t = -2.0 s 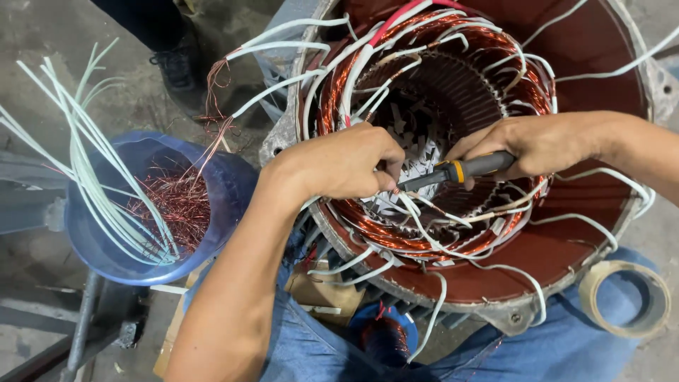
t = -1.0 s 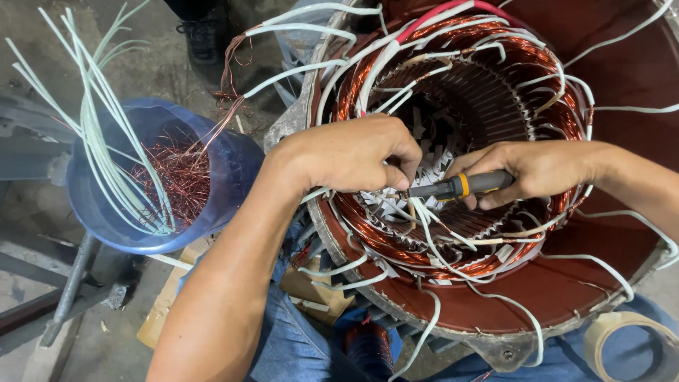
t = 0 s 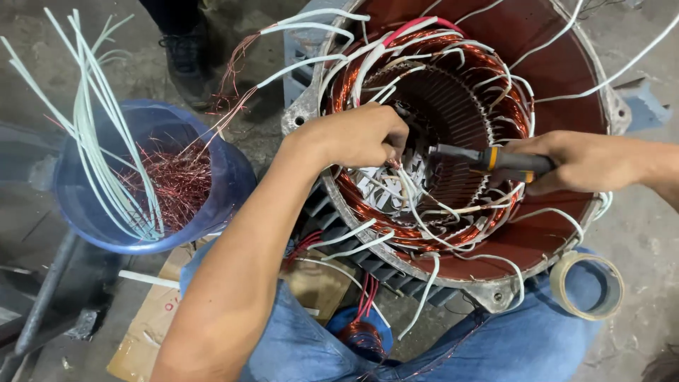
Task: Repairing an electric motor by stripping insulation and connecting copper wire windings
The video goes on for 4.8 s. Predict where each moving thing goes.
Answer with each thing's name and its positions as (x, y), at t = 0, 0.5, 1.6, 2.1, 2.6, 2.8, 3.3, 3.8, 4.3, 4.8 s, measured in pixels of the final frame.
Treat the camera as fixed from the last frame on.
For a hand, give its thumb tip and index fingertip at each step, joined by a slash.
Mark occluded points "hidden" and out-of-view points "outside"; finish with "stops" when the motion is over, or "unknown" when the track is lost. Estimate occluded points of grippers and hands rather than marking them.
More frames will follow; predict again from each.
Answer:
grey and yellow pliers: (493, 159) (451, 164) (463, 159) (464, 161) (465, 173) (463, 177) (449, 160) (446, 167) (471, 157) (474, 163)
red and white lead wire bundle with copper ends: (356, 98) (360, 95) (364, 90) (363, 88) (367, 84) (367, 86) (366, 79) (361, 85) stops
left hand: (386, 153)/(392, 164) (394, 156)/(395, 157) (393, 149)/(401, 160) (398, 151)/(403, 155) (409, 151)/(411, 150) (408, 152)/(408, 149) (409, 152)/(408, 146) (405, 152)/(408, 150) (404, 149)/(410, 153) (407, 147)/(404, 155)
right hand: (529, 190)/(492, 182) (470, 179)/(453, 188) (502, 172)/(464, 157) (498, 173)/(464, 166) (482, 195)/(451, 183) (475, 199)/(452, 201) (455, 182)/(444, 188) (452, 183)/(443, 184) (510, 182)/(482, 147) (484, 198)/(463, 189)

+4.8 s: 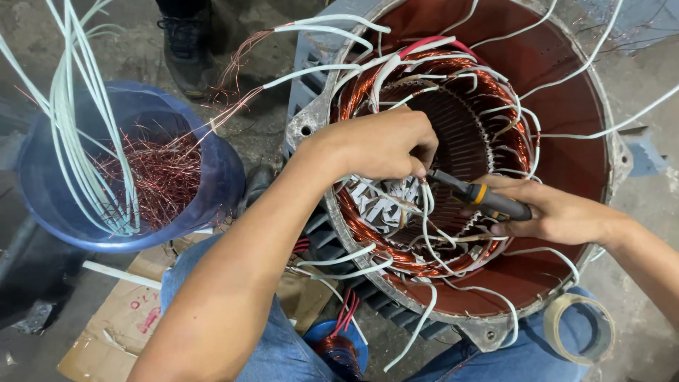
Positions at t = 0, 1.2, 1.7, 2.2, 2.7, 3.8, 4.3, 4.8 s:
grey and yellow pliers: (481, 195) (476, 195) (492, 216) (454, 210) (452, 209) (452, 270) (426, 253) (480, 293)
red and white lead wire bundle with copper ends: (375, 104) (377, 101) (374, 105) (382, 99) (381, 98) (396, 116) (398, 112) (388, 105)
left hand: (418, 173)/(414, 181) (415, 150)/(411, 162) (410, 170)/(409, 179) (420, 168)/(417, 172) (418, 176)/(415, 171) (437, 184)/(418, 181) (445, 177)/(429, 176) (428, 179)/(424, 184)
right hand: (488, 232)/(466, 220) (498, 233)/(498, 210) (519, 262)/(483, 244) (482, 239)/(462, 240) (478, 238)/(468, 238) (457, 282)/(432, 278) (413, 255)/(404, 253) (472, 353)/(447, 313)

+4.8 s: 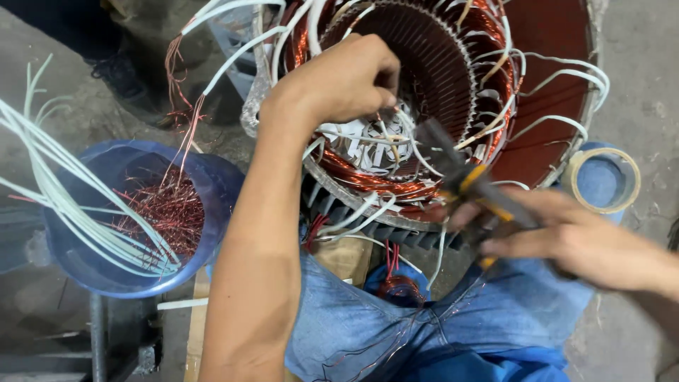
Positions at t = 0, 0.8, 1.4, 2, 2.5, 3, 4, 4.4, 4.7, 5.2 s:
grey and yellow pliers: (477, 189) (461, 115) (465, 106) (463, 107) (458, 129) (452, 136) (465, 127) (454, 137) stops
left hand: (389, 103)/(386, 110) (394, 101)/(385, 107) (395, 97)/(386, 104) (398, 96)/(388, 100) (400, 92)/(391, 101) (398, 91)/(385, 101) (405, 91)/(385, 101) (407, 86)/(390, 101) (407, 85)/(384, 96) (408, 87)/(398, 100)
right hand: (487, 245)/(454, 219) (494, 144)/(466, 126) (499, 132)/(471, 119) (500, 129)/(471, 118) (482, 170)/(469, 149) (471, 176)/(458, 156) (488, 165)/(475, 141) (474, 180)/(464, 151) (470, 180)/(463, 152) (471, 170)/(467, 146)

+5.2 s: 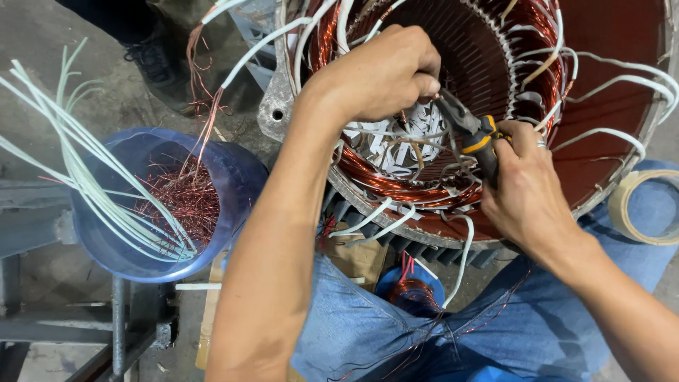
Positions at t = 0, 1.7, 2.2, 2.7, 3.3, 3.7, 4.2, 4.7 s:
red and white lead wire bundle with copper ends: (344, 47) (385, 95) (357, 67) (391, 48) (394, 52) (418, 40) (420, 34) (403, 44)
left hand: (430, 87)/(418, 101) (390, 19)/(387, 2) (374, 68)/(377, 63) (390, 59)/(408, 45) (402, 84)/(419, 52) (428, 98)/(440, 84) (424, 78)/(438, 91) (429, 105)/(440, 98)

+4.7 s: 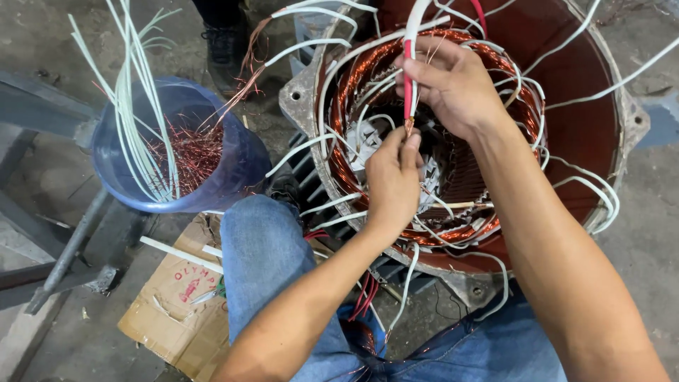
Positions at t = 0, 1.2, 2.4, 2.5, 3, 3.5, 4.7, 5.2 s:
red and white lead wire bundle with copper ends: (410, 85) (440, 76) (414, 80) (412, 80) (419, 83) (427, 76) (399, 76) (412, 74)
left hand: (414, 137)/(425, 137) (413, 119)/(431, 146) (409, 129)/(420, 134) (406, 130)/(419, 133) (416, 130)/(426, 129) (417, 132)/(432, 131) (399, 125)/(412, 125) (414, 118)/(427, 113)
right hand: (404, 66)/(404, 46) (430, 83)/(424, 82) (443, 83)/(446, 86) (456, 76)/(456, 81) (446, 80)/(455, 82) (472, 89)/(477, 91) (394, 123)/(378, 128) (409, 104)/(385, 88)

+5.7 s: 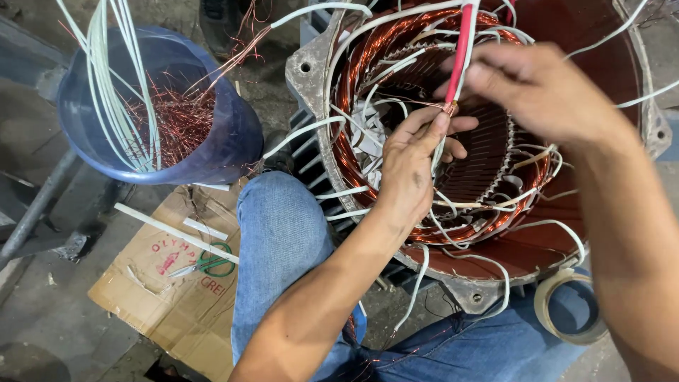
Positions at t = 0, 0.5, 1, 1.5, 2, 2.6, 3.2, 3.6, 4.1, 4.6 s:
red and white lead wire bundle with copper ends: (460, 62) (451, 64) (477, 68) (461, 58) (460, 62) (477, 65) (493, 56) (475, 69) (448, 66) (454, 87)
left hand: (443, 114)/(449, 109) (443, 135)/(455, 127) (454, 124)/(466, 119) (447, 106)/(465, 112) (441, 114)/(453, 115) (444, 119)/(467, 111) (454, 154)/(448, 152) (449, 124)/(464, 125) (433, 115)/(445, 123) (440, 115)/(450, 130)
right hand: (464, 74)/(442, 67) (396, 140)/(397, 134) (532, 126)/(519, 124) (465, 200)/(466, 177) (494, 133)/(483, 129) (501, 136)/(493, 119) (440, 136)/(454, 156) (490, 145)/(490, 148) (477, 132)/(474, 130) (468, 145)/(451, 166)

